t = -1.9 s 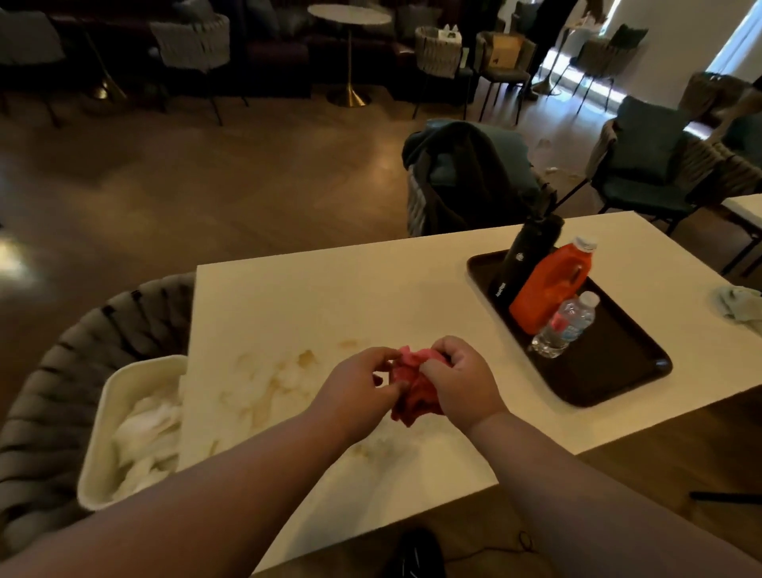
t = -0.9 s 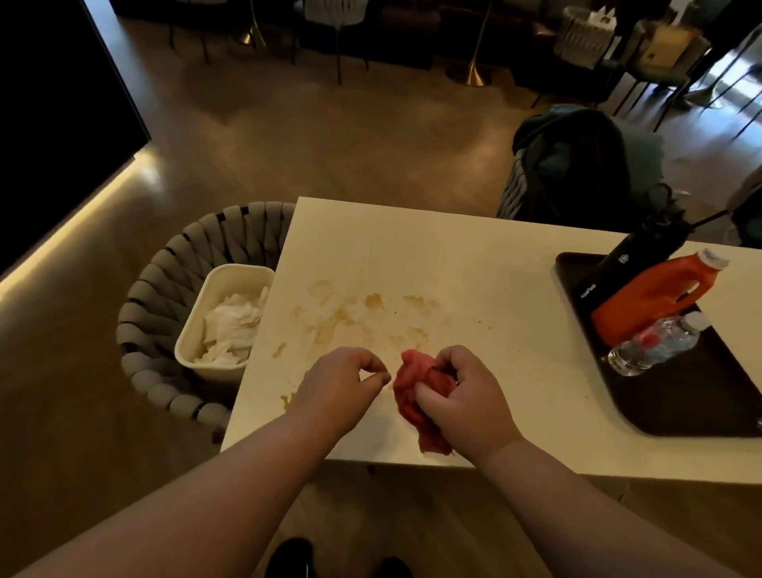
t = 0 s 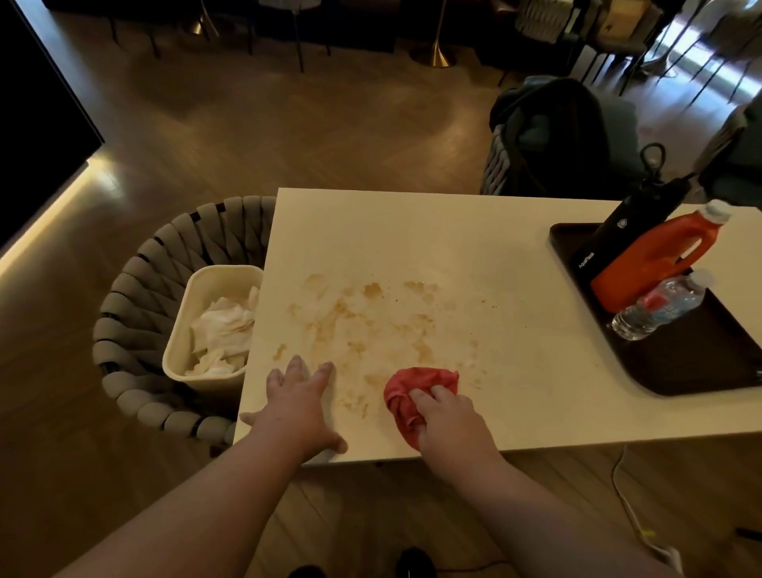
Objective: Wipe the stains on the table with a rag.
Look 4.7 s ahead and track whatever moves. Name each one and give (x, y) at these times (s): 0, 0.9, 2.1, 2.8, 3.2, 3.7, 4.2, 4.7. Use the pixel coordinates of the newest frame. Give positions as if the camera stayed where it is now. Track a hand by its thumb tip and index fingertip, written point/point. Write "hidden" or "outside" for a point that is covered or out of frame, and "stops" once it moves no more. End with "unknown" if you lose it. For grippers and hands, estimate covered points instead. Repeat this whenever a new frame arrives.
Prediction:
red rag: (416, 402) (410, 371) (402, 365) (410, 392) (434, 392) (427, 407) (388, 380) (396, 365)
left hand: (350, 442)/(327, 350) (347, 441)/(329, 348) (346, 443)/(327, 348) (348, 443)/(320, 349) (437, 401)/(442, 356) (420, 430)/(416, 391) (387, 403)/(380, 380) (394, 392)/(386, 352)
right hand: (418, 415)/(412, 381) (408, 391)/(397, 395) (410, 384)/(394, 388) (420, 401)/(408, 370) (451, 402)/(452, 369) (471, 416)/(463, 363) (450, 411)/(436, 354) (448, 414)/(434, 355)

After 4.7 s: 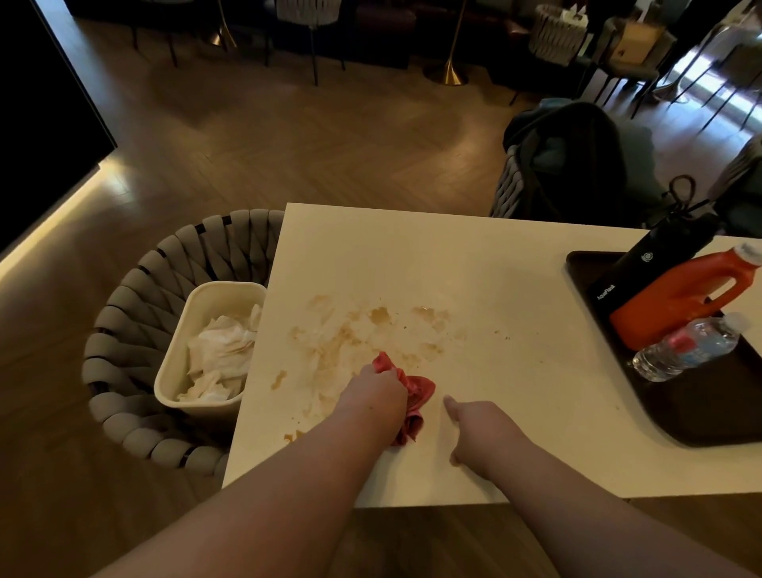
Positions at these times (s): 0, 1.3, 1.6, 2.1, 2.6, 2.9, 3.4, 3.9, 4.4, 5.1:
red rag: (402, 397) (396, 390) (386, 442) (335, 420) (380, 403) (384, 413) (370, 417) (370, 417) (324, 406) (291, 360)
left hand: (399, 429)/(393, 383) (390, 417)/(388, 390) (374, 465)/(387, 440) (319, 443)/(338, 412) (369, 441)/(372, 411) (372, 442)/(367, 364) (318, 489)/(235, 403) (319, 491)/(254, 393) (320, 491)/(256, 396) (317, 497)/(258, 394)
right hand: (457, 456)/(443, 388) (456, 452)/(445, 387) (453, 452)/(447, 387) (448, 454)/(444, 388) (451, 454)/(444, 388) (452, 453)/(445, 386) (451, 451)/(445, 384) (406, 436)/(420, 390) (319, 419)/(307, 397) (293, 371)/(288, 357)

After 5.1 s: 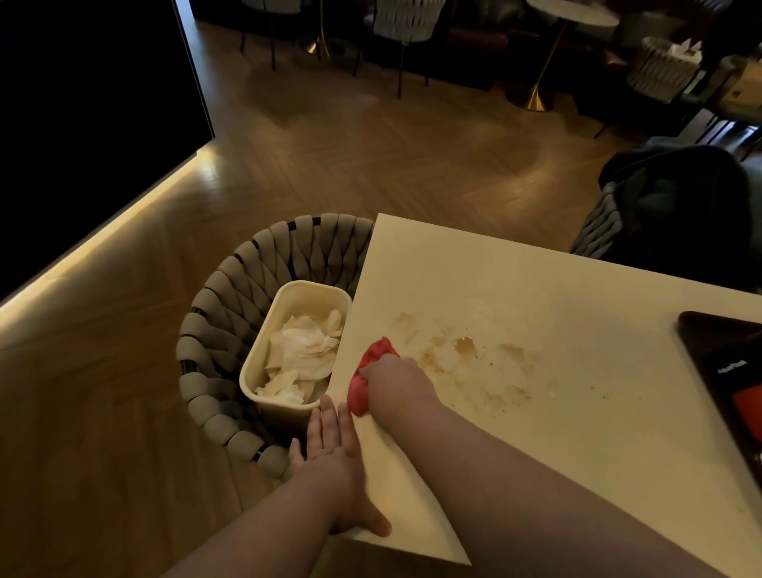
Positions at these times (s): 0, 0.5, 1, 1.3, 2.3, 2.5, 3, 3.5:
red rag: (370, 375) (431, 397) (374, 376) (363, 355) (443, 394) (455, 403) (455, 403) (472, 407)
left hand: (389, 532)/(338, 406) (391, 528)/(336, 406) (389, 531)/(338, 409) (389, 529)/(339, 408) (392, 528)/(336, 406) (391, 528)/(334, 406) (395, 524)/(338, 402) (476, 406)/(471, 408)
right hand: (377, 390)/(371, 373) (443, 416)/(424, 400) (371, 394)/(375, 394) (362, 372)/(372, 355) (452, 420)/(447, 365) (477, 444)/(530, 382) (509, 507)/(553, 421) (511, 504)/(552, 422)

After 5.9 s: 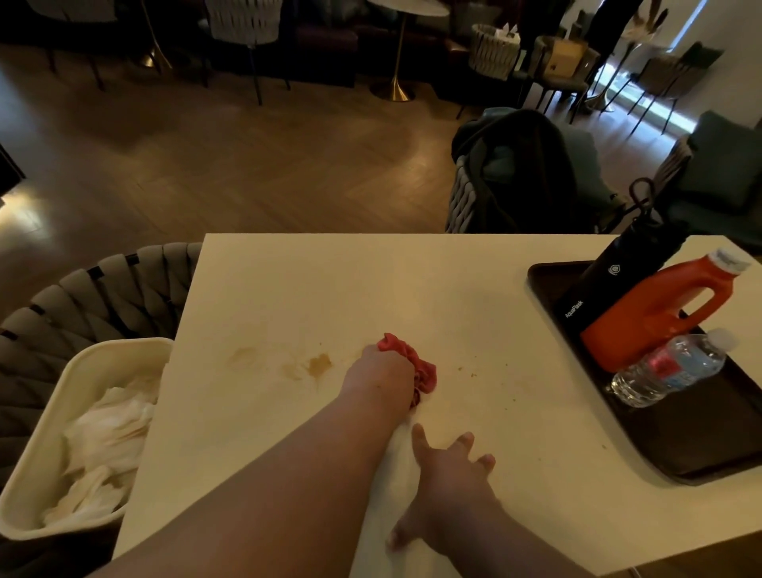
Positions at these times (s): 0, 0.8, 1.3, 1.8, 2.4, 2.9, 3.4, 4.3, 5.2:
red rag: (406, 368) (393, 414) (393, 414) (382, 410) (521, 458) (509, 399) (476, 432) (443, 363) (424, 393)
left hand: (395, 358)/(391, 354) (339, 420)/(296, 359) (318, 487)/(191, 431) (319, 489)/(205, 421) (322, 489)/(207, 423) (329, 481)/(308, 414) (368, 490)/(360, 416) (361, 501)/(356, 428) (438, 433)/(440, 394)
right hand: (385, 532)/(419, 416) (390, 540)/(416, 428) (382, 541)/(417, 438) (377, 428)/(369, 395) (539, 477)/(507, 466) (521, 406)/(506, 400) (484, 447)/(469, 430) (455, 363)/(441, 351) (466, 488)/(478, 446)

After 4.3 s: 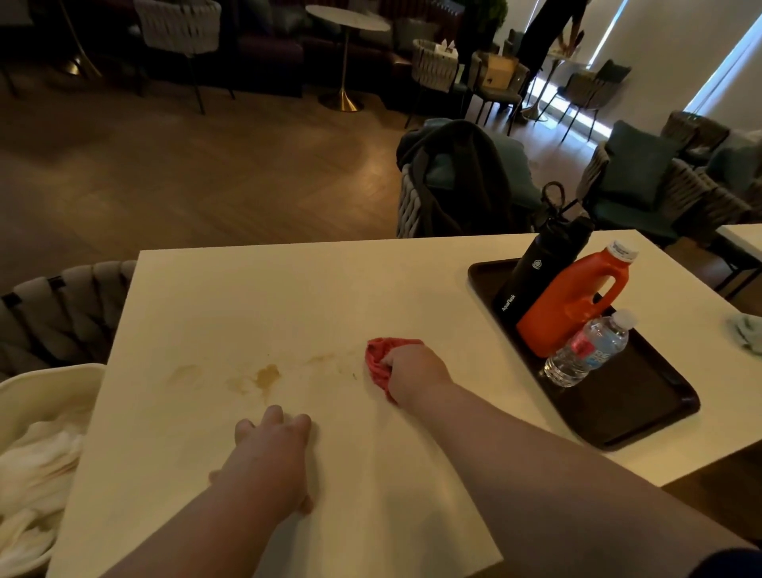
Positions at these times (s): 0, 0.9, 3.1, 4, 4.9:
red rag: (388, 362) (371, 393) (207, 364) (247, 420) (207, 400)
left hand: (313, 507)/(306, 435) (385, 430)/(388, 393) (216, 375)/(241, 363) (215, 439)/(183, 381) (175, 525)/(137, 454)
right hand: (399, 362)/(387, 351) (414, 480)/(425, 438) (407, 481)/(419, 443) (410, 485)/(422, 448) (226, 402)/(210, 406)

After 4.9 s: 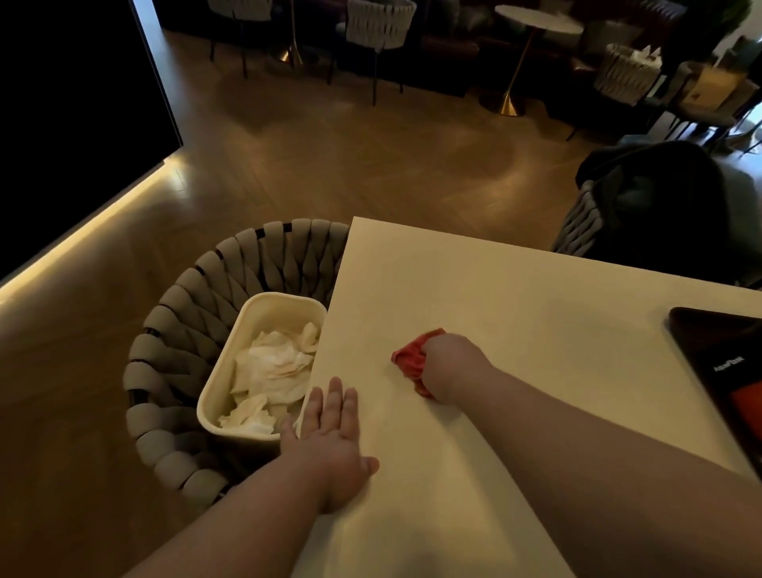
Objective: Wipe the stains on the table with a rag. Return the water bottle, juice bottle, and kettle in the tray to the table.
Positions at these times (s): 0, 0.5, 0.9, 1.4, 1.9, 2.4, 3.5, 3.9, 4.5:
red rag: (418, 360) (359, 343) (439, 399) (421, 403) (384, 437) (523, 474) (587, 523) (673, 554) outside
left hand: (374, 453)/(350, 384) (374, 457)/(349, 386) (373, 457)/(348, 389) (375, 459)/(350, 391) (370, 455)/(347, 390) (372, 453)/(345, 388) (384, 524)/(367, 461) (589, 534)/(567, 468) outside/(759, 472)
right hand: (431, 367)/(421, 366) (370, 360)/(366, 341) (456, 422)/(437, 419) (439, 423)/(426, 414) (392, 463)/(382, 453) (534, 495)/(514, 475) (599, 526)/(576, 517) (681, 554)/(658, 537) outside

